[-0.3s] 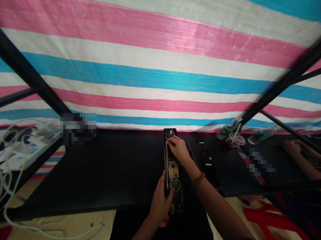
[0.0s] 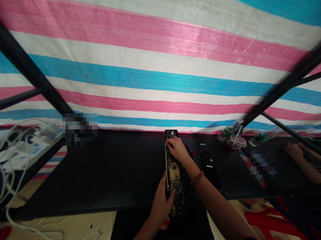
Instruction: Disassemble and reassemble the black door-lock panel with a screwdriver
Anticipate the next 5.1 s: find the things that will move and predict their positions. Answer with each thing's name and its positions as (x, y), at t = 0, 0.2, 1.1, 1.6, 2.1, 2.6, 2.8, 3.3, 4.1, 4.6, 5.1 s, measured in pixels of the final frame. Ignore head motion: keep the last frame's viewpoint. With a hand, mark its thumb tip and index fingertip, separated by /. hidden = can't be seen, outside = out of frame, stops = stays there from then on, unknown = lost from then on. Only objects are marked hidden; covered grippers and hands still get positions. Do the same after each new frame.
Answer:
right hand: (167, 144)/(164, 144) (167, 144)/(166, 145) (168, 145)/(166, 146) (167, 144)/(165, 145) (168, 145)/(166, 146) (168, 144)/(166, 147) (168, 145)/(166, 146) (168, 145)/(167, 147) (180, 146)/(177, 142) (208, 157)/(209, 154) (215, 186)/(213, 180)

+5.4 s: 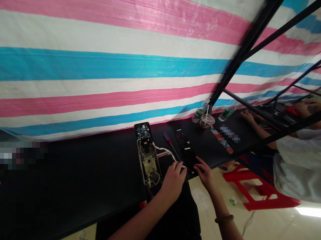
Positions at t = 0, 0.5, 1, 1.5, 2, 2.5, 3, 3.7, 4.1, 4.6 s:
black lock cover plate: (187, 151) (188, 150) (191, 150) (183, 153) (171, 158) (149, 167) stops
thick white cable: (169, 153) (163, 152) (159, 151) (147, 142) (139, 143) (139, 148) (135, 149) (155, 175) stops
left hand: (181, 174)/(188, 169) (175, 169)/(180, 166) (174, 165)/(179, 161) (146, 147)/(151, 146) (127, 149)/(130, 142) (128, 159)/(112, 138) (125, 145)/(131, 143) (144, 182)/(138, 168) (147, 179)/(143, 167) (148, 175)/(143, 164)
right hand: (195, 166)/(193, 166) (197, 164)/(196, 164) (203, 163)/(200, 164) unknown

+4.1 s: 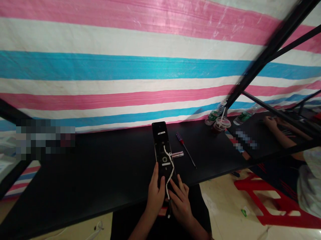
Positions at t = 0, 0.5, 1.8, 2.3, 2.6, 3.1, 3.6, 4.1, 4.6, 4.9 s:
purple and red screwdriver: (182, 143) (182, 143) (182, 143) (183, 141) (202, 140) (204, 155) (196, 163) (192, 180) (198, 185) (183, 200)
left hand: (161, 176)/(157, 163) (162, 172)/(157, 160) (162, 173)/(158, 160) (153, 177)/(155, 170) (136, 173)/(137, 169) (136, 171)/(139, 170) (140, 166)/(140, 167) (149, 162)/(147, 161) (149, 164)/(146, 165) (145, 167)/(144, 167)
right hand: (172, 195)/(165, 190) (173, 193)/(168, 192) (186, 161)/(186, 157) (182, 141)/(183, 141) (197, 143)/(197, 139) (198, 156)/(197, 154) (189, 164)/(187, 161) (184, 176)/(183, 175) (191, 177)/(194, 178) (198, 204)/(193, 200)

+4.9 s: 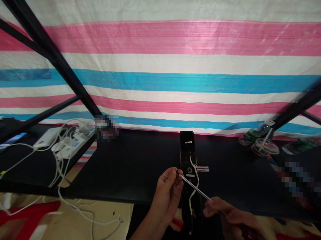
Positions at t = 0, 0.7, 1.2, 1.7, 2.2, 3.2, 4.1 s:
purple and red screwdriver: (228, 216) (241, 200) (220, 136) (215, 132) (208, 122) (220, 129) (257, 155)
left hand: (177, 170)/(174, 170) (181, 158)/(179, 156) (186, 139)/(180, 132) (186, 139)/(181, 131) (185, 139)/(180, 131) (185, 138)/(181, 131) (189, 145)/(189, 141)
right hand: (236, 230)/(229, 223) (223, 191)/(220, 188) (213, 133)/(206, 134) (207, 130)/(201, 132) (202, 124)/(202, 125) (212, 127)/(207, 130) (237, 150)/(233, 150)

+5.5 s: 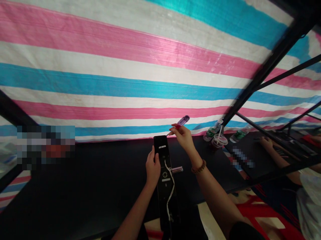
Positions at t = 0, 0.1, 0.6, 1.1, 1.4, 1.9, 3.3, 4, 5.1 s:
purple and red screwdriver: (178, 127) (177, 127) (176, 126) (176, 127) (175, 126) (187, 134) (204, 180) (204, 171) (210, 179)
left hand: (156, 153)/(154, 145) (156, 153)/(154, 145) (157, 154)/(154, 145) (157, 154)/(154, 145) (157, 154)/(154, 145) (151, 156)/(150, 149) (158, 200)/(157, 203) (164, 198)/(164, 204) (165, 201)/(162, 197)
right hand: (172, 129)/(171, 128) (171, 129)/(170, 130) (169, 128)/(171, 129) (168, 129)/(170, 128) (169, 129)/(170, 130) (180, 135)/(179, 137) (191, 183)/(186, 184) (193, 176)/(189, 179) (200, 181)/(195, 185)

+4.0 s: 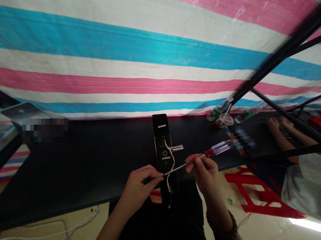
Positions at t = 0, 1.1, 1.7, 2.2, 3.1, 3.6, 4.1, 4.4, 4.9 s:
purple and red screwdriver: (208, 153) (215, 163) (216, 163) (201, 163) (165, 157) (169, 152) (172, 149) (173, 151) (174, 146)
left hand: (162, 177)/(162, 183) (163, 182)/(160, 178) (158, 177)/(158, 178) (157, 160)/(153, 151) (159, 163)/(158, 154) (162, 161)/(158, 149) stops
right hand: (195, 158)/(190, 160) (203, 164)/(197, 167) (205, 164)/(198, 167) (185, 159)/(180, 159) (159, 156)/(154, 154) (159, 153)/(156, 153) (159, 152)/(157, 151) (159, 152)/(160, 151) (162, 151)/(160, 149)

